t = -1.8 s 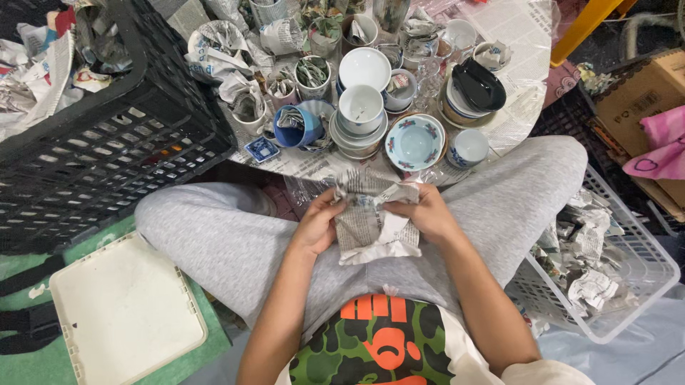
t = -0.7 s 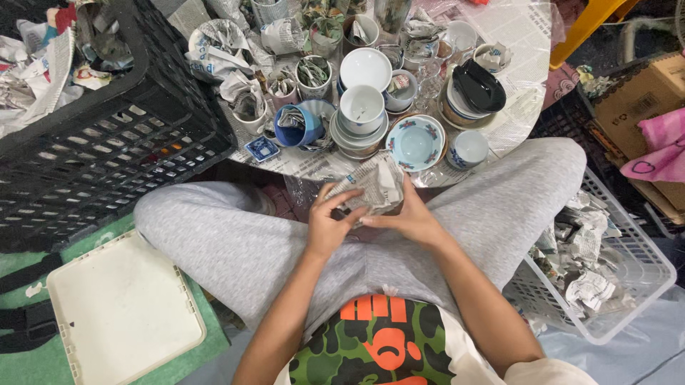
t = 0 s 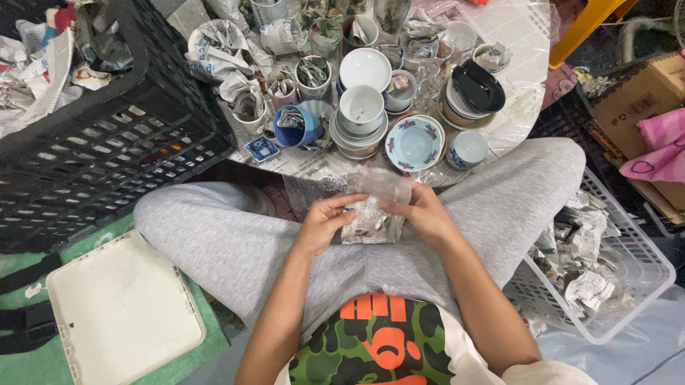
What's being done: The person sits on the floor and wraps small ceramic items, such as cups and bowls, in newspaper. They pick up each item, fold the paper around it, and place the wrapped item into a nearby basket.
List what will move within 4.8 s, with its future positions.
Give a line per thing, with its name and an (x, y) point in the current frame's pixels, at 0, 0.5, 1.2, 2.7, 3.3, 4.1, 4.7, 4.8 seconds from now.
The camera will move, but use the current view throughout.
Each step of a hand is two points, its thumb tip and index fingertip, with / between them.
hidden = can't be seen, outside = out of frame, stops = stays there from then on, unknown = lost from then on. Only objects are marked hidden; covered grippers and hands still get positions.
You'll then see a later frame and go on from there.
folded newspaper sheet: (375, 209) (368, 213) (368, 215) (350, 203) (348, 107) (342, 106) (342, 101) (341, 100)
left hand: (357, 216)/(364, 198) (336, 193)/(347, 187) (361, 213)/(351, 179) (341, 203)/(339, 190) (337, 197)/(348, 189) (345, 202)/(353, 193) stops
right hand: (386, 208)/(380, 190) (380, 216)/(370, 210) (377, 213)/(378, 187) (366, 227)/(362, 204) (376, 114)/(367, 103) (344, 134)/(360, 119) (353, 132)/(349, 114) (356, 130)/(346, 110)

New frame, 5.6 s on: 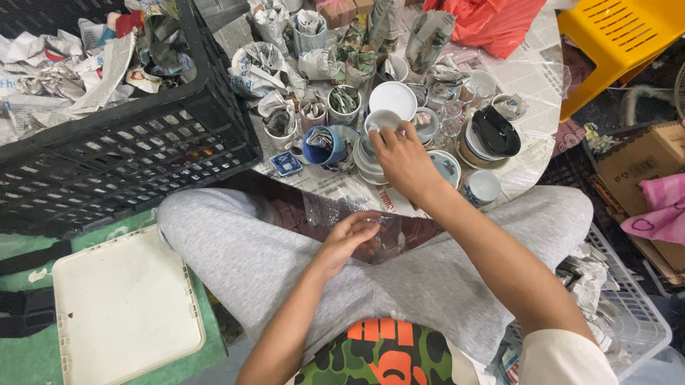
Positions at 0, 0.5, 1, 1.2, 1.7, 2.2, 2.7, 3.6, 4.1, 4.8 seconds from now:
curled newspaper piece: (318, 64) (318, 64) (318, 64) (318, 64) (318, 64) (306, 59) (298, 59) (389, 266) (390, 260) (395, 249)
left hand: (374, 229)/(381, 216) (375, 229)/(380, 218) (375, 228)/(380, 217) (376, 229)/(381, 218) (374, 231)/(378, 218) (352, 220)/(359, 207) (349, 225)/(355, 213) (387, 260)/(387, 237) (387, 269)/(389, 232) (389, 267)/(390, 232)
right hand: (389, 154)/(376, 133) (377, 161)/(375, 126) (372, 165)/(377, 114) (371, 165)/(382, 107) (354, 125)/(364, 88) (308, 50)/(313, 44) (289, 49)/(290, 56) (397, 287)/(399, 255) (393, 280)/(385, 253) (398, 259)/(393, 248)

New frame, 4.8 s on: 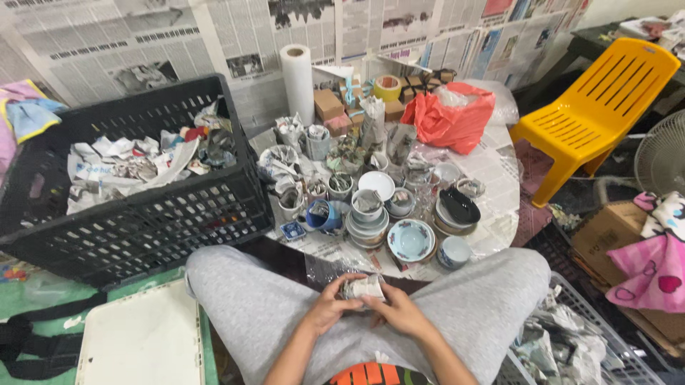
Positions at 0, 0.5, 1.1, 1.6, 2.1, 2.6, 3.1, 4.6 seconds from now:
curled newspaper piece: (364, 288) (371, 275) (369, 279) (359, 289) (355, 287) (360, 283) stops
left hand: (360, 305)/(362, 276) (346, 283)/(343, 276) (348, 287)/(347, 270) (355, 292)/(355, 275) (352, 290)/(350, 274) (352, 289)/(350, 270) (352, 286)/(349, 268) (343, 282)/(342, 266)
right hand: (368, 299)/(367, 293) (384, 281)/(377, 277) (376, 287)/(375, 273) (372, 308)/(364, 289) (382, 296)/(371, 287) (387, 285)/(384, 281) (386, 284)/(388, 280) (400, 281)/(397, 280)

